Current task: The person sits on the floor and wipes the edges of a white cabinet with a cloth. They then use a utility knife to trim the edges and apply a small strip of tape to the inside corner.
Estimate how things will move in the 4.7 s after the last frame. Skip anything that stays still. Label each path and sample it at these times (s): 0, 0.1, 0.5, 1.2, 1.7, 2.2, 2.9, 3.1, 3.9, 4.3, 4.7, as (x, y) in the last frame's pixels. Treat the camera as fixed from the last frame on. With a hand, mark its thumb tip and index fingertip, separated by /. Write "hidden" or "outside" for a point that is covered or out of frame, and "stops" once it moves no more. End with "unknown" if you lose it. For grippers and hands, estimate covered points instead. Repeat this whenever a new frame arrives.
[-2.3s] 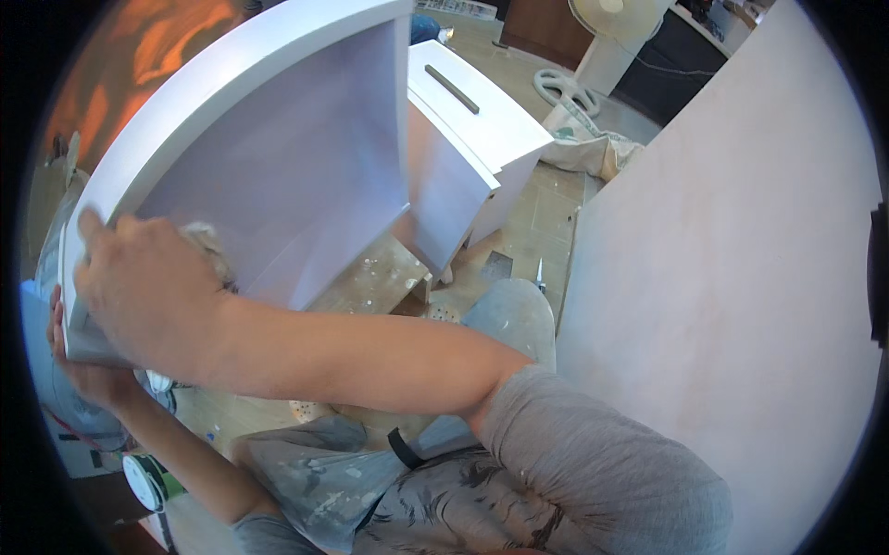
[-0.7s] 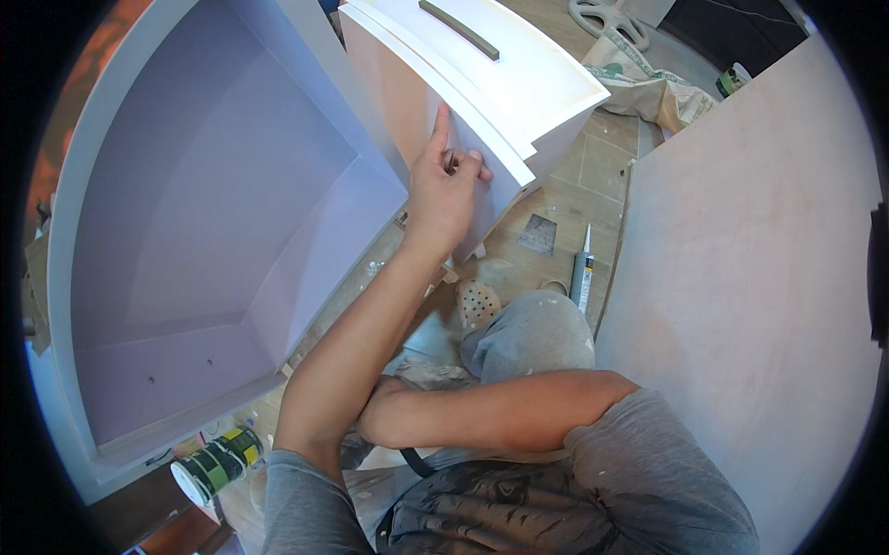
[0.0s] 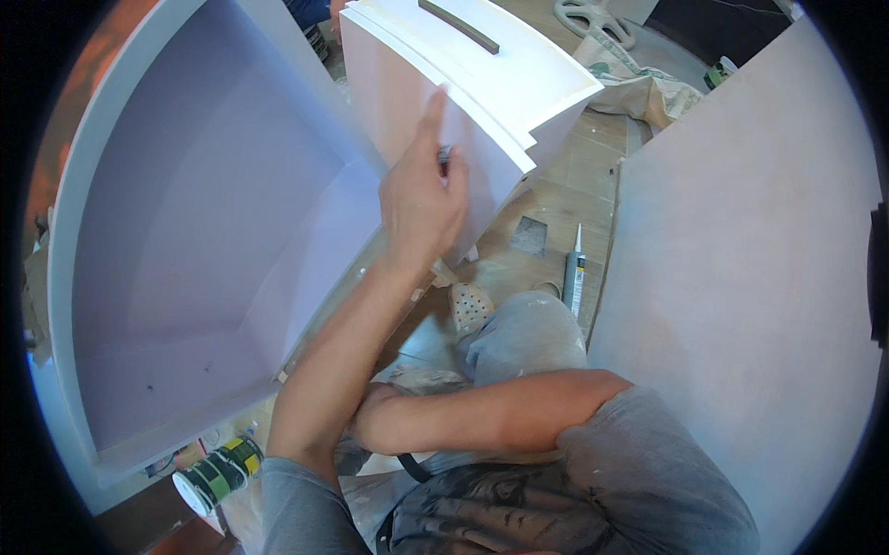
crumpled beige cloth: hidden hidden (477, 375) (561, 213) (543, 218) (548, 214) (495, 274) (465, 267) (463, 246) hidden hidden
small utility knife blade: (443, 158) (496, 120) (483, 124) (462, 132) (445, 186) (482, 155) (434, 173) (434, 178) (465, 165) (472, 156) (487, 174)
pair of white cabinet door panels: (421, 139) (421, 139) (421, 139) (421, 139) (421, 139) (436, 119) (413, 145) (407, 142) (404, 123) (405, 117) (421, 138)
left hand: (466, 144)/(458, 103) (497, 121)/(498, 99) (497, 113)/(498, 105) (464, 132)/(480, 103) (432, 187)/(470, 118) (463, 161)/(499, 121) (412, 179)/(444, 151) (413, 181)/(441, 156) (437, 165)/(463, 149) (448, 163)/(475, 140) (476, 188)/(512, 147)
right hand: (380, 435)/(371, 428) (386, 441)/(377, 435) (501, 380)/(472, 372) (549, 231)/(545, 164) (534, 236)/(529, 156) (535, 236)/(522, 162) (490, 257)/(490, 239) (463, 261)/(462, 243) (445, 257)/(457, 222) (453, 245)/(466, 226) (488, 248)/(500, 232)

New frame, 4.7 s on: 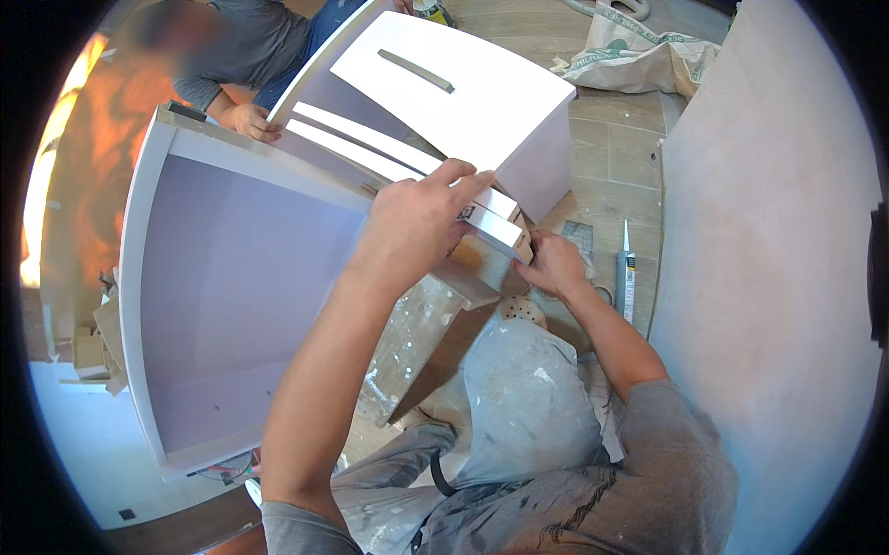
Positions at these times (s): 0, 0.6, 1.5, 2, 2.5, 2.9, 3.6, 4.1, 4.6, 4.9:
crumpled beige cloth: hidden hidden (291, 469) (257, 464) (173, 291) (158, 436) (149, 387) (143, 322) (135, 209) (186, 298)
small utility knife blade: (467, 212) (458, 206) (280, 487) (201, 469) (159, 453) (165, 444) (168, 444) (167, 454) stops
pair of white cabinet door panels: (417, 180) (422, 177) (437, 240) stops
left hand: (459, 228)/(486, 179) (461, 221)/(480, 162) (310, 494)/(281, 455) (254, 490)/(234, 455) (139, 436)/(147, 428) (146, 428)/(159, 425) (147, 429)/(159, 420) (148, 436)/(156, 423) stops
right hand: (518, 266)/(531, 247) (517, 269)/(535, 254) (286, 478)/(255, 433) (231, 438)/(225, 400) (130, 268)/(118, 240) (168, 440)/(155, 430) (163, 395)/(151, 384) (152, 333)/(145, 315) (95, 202)/(92, 164) (135, 268)/(124, 245)

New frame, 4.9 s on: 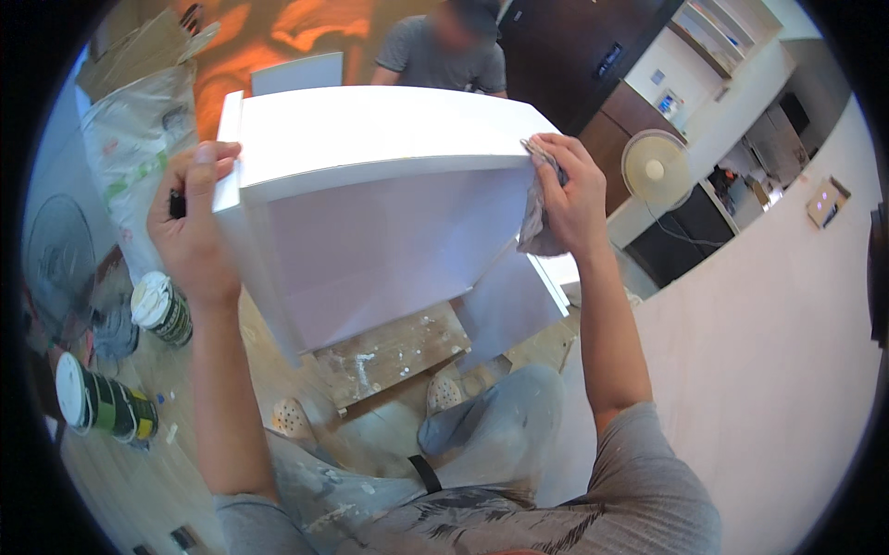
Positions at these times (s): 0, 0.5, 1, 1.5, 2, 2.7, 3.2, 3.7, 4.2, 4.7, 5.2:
crumpled beige cloth: (539, 208) (343, 203) (390, 219) (447, 209) (424, 225) (460, 225) (474, 230) (440, 242) (477, 236) (349, 240) (544, 226)
small utility knife blade: (176, 204) (174, 203) (199, 197) (199, 197) (195, 199) (208, 199) (212, 200) (203, 203) (217, 198) (191, 199) (194, 202)
left hand: (199, 151)/(225, 167) (198, 150)/(222, 159) (221, 144)/(242, 157) (222, 148)/(243, 166) (218, 145)/(238, 165) (226, 147)/(248, 165) (225, 149)/(248, 158) (222, 150)/(244, 158) (229, 150)/(248, 164) (216, 160)/(235, 151) (218, 164)/(239, 157)
right hand: (536, 161)/(531, 141) (363, 192)/(334, 158) (391, 187)/(371, 146) (442, 172)/(423, 139) (426, 175)/(399, 144) (460, 174)/(443, 152) (456, 173)/(439, 153) (424, 173)/(403, 160) (459, 175)/(437, 156) (356, 199)/(307, 170) (552, 163)/(540, 146)

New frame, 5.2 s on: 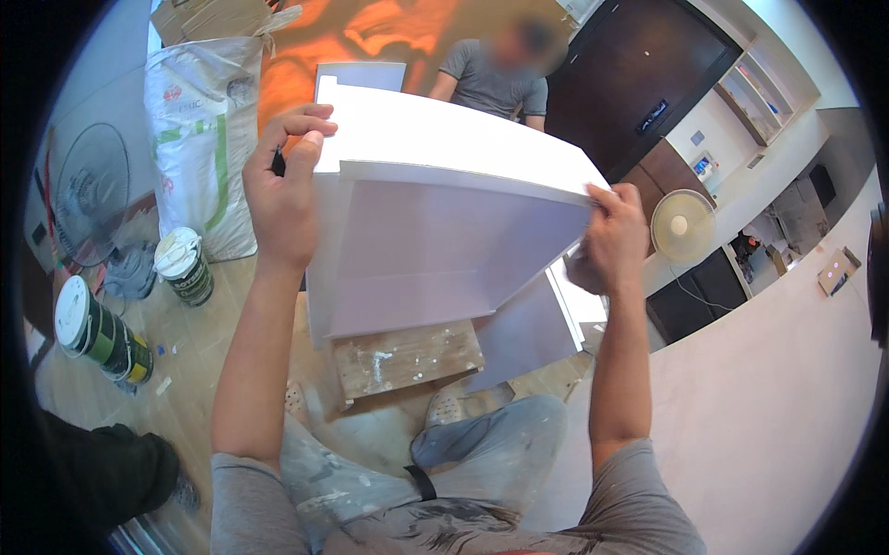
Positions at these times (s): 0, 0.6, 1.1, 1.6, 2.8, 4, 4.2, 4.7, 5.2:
crumpled beige cloth: (579, 261) (502, 265) (569, 264) (530, 246) (529, 274) (439, 395) (437, 397) stops
small utility knife blade: (278, 162) (256, 167) (256, 163) (250, 161) (244, 164) (418, 137) (446, 136) (433, 141) (432, 145)
left hand: (312, 135)/(330, 135) (284, 138)/(307, 131) (287, 135)/(309, 131) (281, 132)/(304, 130) (294, 141)/(295, 137) (432, 180)/(438, 158) (456, 190)/(462, 166) (442, 182)/(453, 165) (431, 189)/(448, 165)
right hand: (596, 205)/(588, 188) (520, 207)/(508, 173) (601, 208)/(597, 193) (558, 215)/(564, 180) (539, 240)/(538, 210) (420, 361)/(397, 348) stops

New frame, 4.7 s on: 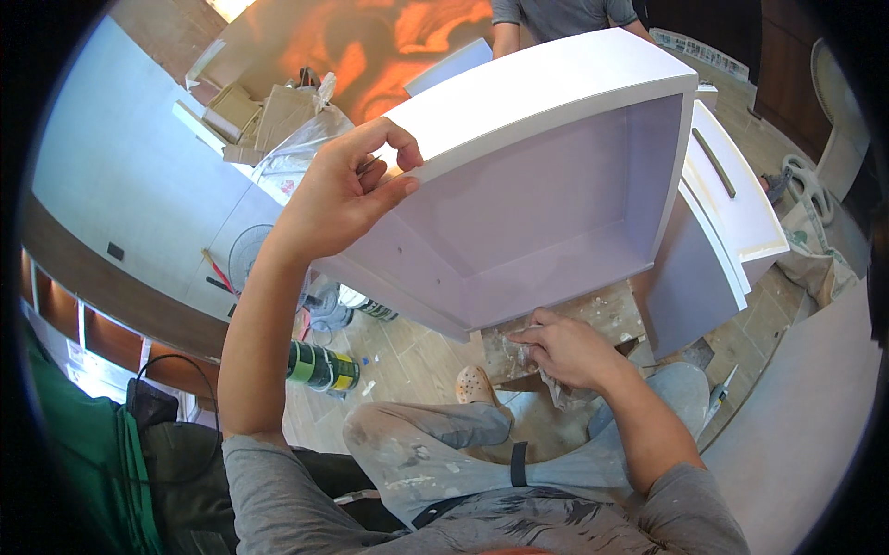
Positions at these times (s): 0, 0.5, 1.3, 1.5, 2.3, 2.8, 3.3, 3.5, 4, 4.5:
small utility knife blade: (367, 166) (372, 169) (380, 172) (374, 179) (365, 195) (381, 184) (396, 174) (424, 165) (392, 175) (376, 193)
left hand: (412, 186)/(405, 168) (407, 198)/(401, 172) (371, 191)/(371, 177) (379, 193)/(377, 176) (380, 178)/(377, 177) (390, 172)/(388, 172) (409, 161)/(402, 166) (431, 154)/(423, 159) (402, 166)/(393, 168) (393, 177)/(384, 179)

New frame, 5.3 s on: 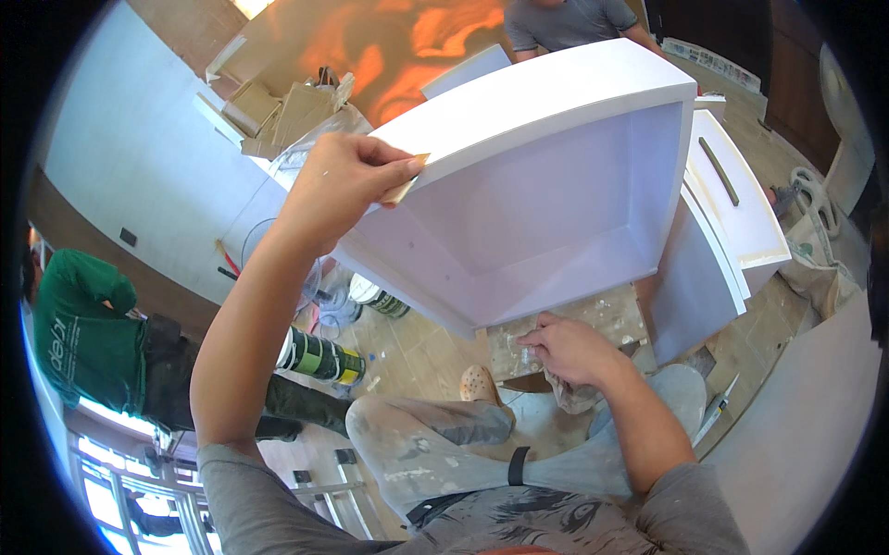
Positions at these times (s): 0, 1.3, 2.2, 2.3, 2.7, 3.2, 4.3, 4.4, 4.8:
crumpled beige cloth: (574, 394) (577, 395) (574, 397) (574, 396) (575, 399) (576, 397) (591, 385) (600, 384) hidden
small utility knife blade: (404, 179) (340, 212) (387, 186) (408, 174) (391, 184) (422, 176) (393, 360) (369, 381) (208, 513)
left hand: (420, 165)/(411, 169) (352, 200)/(349, 203) (403, 173)/(398, 175) (419, 164)/(414, 165) (407, 172)/(402, 171) (426, 162)/(423, 160) (378, 332)/(394, 309) (367, 355)/(384, 329) outside/(174, 488)
right hand: (538, 351)/(524, 343) (537, 354)/(525, 345) (540, 352)/(526, 345) (539, 353)/(525, 345) (538, 354)/(524, 347) (539, 352)/(527, 345) (556, 344)/(545, 335) (558, 345)/(547, 336) (575, 338)/(569, 328)

